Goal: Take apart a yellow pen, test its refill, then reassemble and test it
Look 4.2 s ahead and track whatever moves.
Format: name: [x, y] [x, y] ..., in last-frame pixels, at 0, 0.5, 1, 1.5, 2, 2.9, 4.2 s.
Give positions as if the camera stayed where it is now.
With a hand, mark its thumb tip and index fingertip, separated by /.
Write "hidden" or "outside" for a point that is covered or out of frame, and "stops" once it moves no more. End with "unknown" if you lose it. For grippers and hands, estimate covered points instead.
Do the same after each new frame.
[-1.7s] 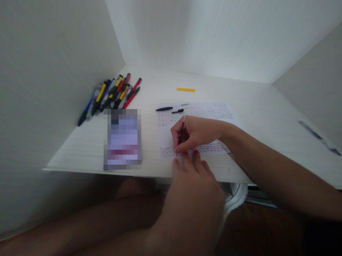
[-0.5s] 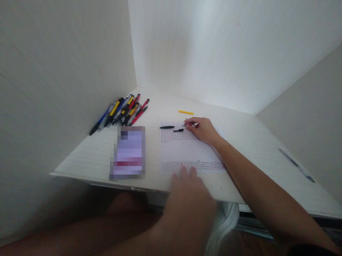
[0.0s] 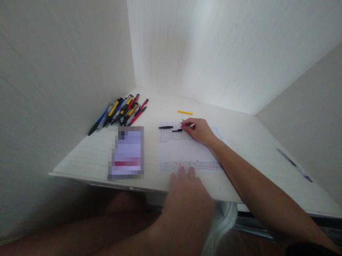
thin pen refill: [189, 124] [190, 126] [193, 120] [185, 122] [181, 125] [182, 127] [182, 129]
left hand: [198, 195]/[198, 181] [197, 192]/[197, 181] [217, 192]/[212, 189] [182, 136]/[182, 135] [175, 129]/[176, 132] [176, 129]/[176, 131] [183, 129]/[180, 133]
right hand: [184, 127]/[181, 126] [184, 130]/[182, 129] [187, 122]/[184, 120] [181, 125]/[178, 123] [175, 131]/[175, 128] [175, 133]/[172, 128] [177, 136]/[173, 130]

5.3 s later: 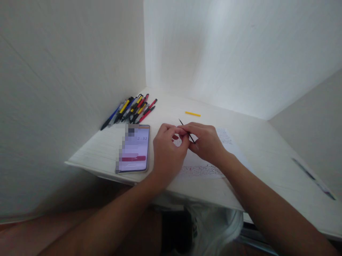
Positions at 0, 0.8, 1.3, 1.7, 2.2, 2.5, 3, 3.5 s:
thin pen refill: [187, 132] [184, 137] [187, 138] [188, 131] [180, 127] [176, 127] [173, 128] [173, 128]
left hand: [187, 135]/[187, 135] [176, 115]/[172, 115] [182, 123]/[179, 119] [181, 128]/[184, 127] [171, 127]/[174, 131] [164, 128]/[167, 132] stops
right hand: [185, 139]/[177, 133] [179, 141]/[172, 138] [179, 141]/[173, 139] [181, 141]/[181, 125] [184, 134]/[184, 122] [190, 123]/[192, 117] stops

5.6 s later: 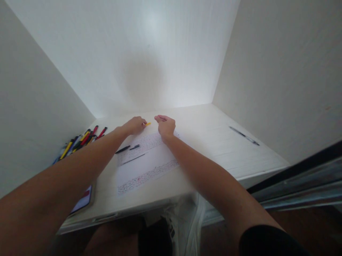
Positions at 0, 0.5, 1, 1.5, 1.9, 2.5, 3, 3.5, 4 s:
yellow pen barrel: hidden [135, 141] [119, 152] [120, 153] [111, 144] [118, 146] [118, 147] [118, 149] [106, 144]
right hand: [155, 117]/[157, 117] [153, 120]/[153, 119] [147, 126]/[149, 125] [144, 127]/[145, 125] [119, 129]/[123, 124] [120, 136]/[120, 132] [123, 137]/[120, 134] [122, 138]/[120, 137] [120, 146]/[112, 142]

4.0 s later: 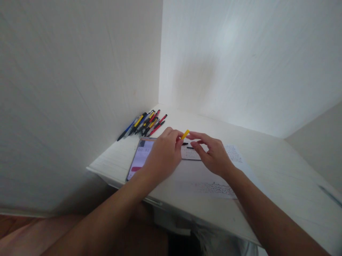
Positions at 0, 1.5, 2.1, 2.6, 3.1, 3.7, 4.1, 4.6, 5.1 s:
thin pen refill: [190, 159] [206, 133] [202, 135] [187, 128] [184, 126] [203, 143] [201, 144] [201, 144] hidden
yellow pen barrel: [184, 137] [196, 154] [195, 153] [186, 140] [184, 139] [197, 154] [196, 154] [196, 154] [195, 150]
black pen grip section: [184, 144] [184, 144] [184, 144] [186, 145] [187, 146] [212, 125] [212, 126] [211, 127] [201, 134]
left hand: [180, 138]/[183, 141] [194, 159]/[196, 160] [193, 157]/[195, 156] [184, 144]/[186, 143] [184, 141]/[185, 140] [195, 158]/[197, 159] [194, 158]/[196, 159] [194, 158]/[196, 157] [194, 154]/[196, 153]
right hand: [193, 144]/[186, 136] [206, 131]/[205, 129] [201, 134]/[198, 134] [192, 146]/[186, 139] [190, 147]/[182, 147] [212, 127]/[208, 127] [211, 128]/[207, 129] [209, 129]/[209, 128] [201, 137]/[199, 137]

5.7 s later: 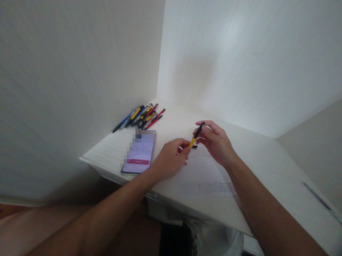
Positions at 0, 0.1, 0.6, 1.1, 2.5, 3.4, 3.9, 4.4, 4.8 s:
yellow pen barrel: [191, 145] [191, 145] [190, 154] [185, 144] [185, 147] [185, 144] [187, 151] [189, 147] [189, 144]
black pen grip section: [199, 131] [199, 132] [202, 133] [197, 136] [199, 141] [202, 138] [203, 140] [202, 140] [202, 136]
left hand: [190, 149]/[193, 147] [190, 149]/[193, 148] [196, 152]/[199, 152] [189, 147]/[187, 143] [191, 145]/[189, 151] [190, 142]/[186, 150] [193, 145]/[192, 162] [189, 148]/[187, 152] [188, 145]/[186, 148]
right hand: [201, 127]/[198, 125] [203, 126]/[199, 127] [205, 128]/[202, 129] [200, 130]/[203, 135] [199, 128]/[206, 149] [204, 124]/[207, 145] [204, 124]/[208, 145] [203, 124]/[207, 144] [209, 121]/[208, 141]

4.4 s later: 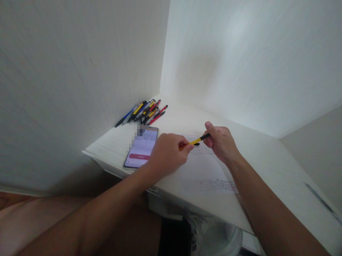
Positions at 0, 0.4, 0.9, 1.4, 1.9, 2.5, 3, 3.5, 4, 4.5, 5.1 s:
yellow pen barrel: [192, 144] [191, 140] [182, 130] [181, 130] [182, 131] [182, 128] [180, 128] [183, 132] [193, 142] [208, 143] [208, 138]
black pen grip section: [206, 137] [206, 133] [166, 115] [164, 119] [165, 121] [161, 124] [158, 123] [164, 121] [177, 124] [196, 128] [193, 136]
black pen clicker cap with clip: [197, 144] [197, 144] [194, 144] [197, 145] [201, 145] [195, 131] [197, 131] [198, 140] [204, 156] [216, 154] [221, 139]
left hand: [192, 145]/[190, 149] [191, 142]/[188, 145] [184, 127]/[183, 131] [185, 129]/[183, 129] [185, 129]/[183, 129] [186, 126]/[181, 127] [184, 124]/[179, 127] [188, 128]/[186, 132] [199, 136]/[199, 141] [195, 135]/[194, 147] [202, 198]/[202, 180]
right hand: [207, 121]/[211, 141] [213, 118]/[211, 139] [198, 143]/[196, 144] [198, 148]/[194, 146] [197, 141]/[195, 143] [197, 131]/[199, 129] [197, 133]/[199, 129] [197, 144]/[196, 133] [205, 131]/[194, 123] [194, 135]/[189, 136] [194, 130]/[190, 134]

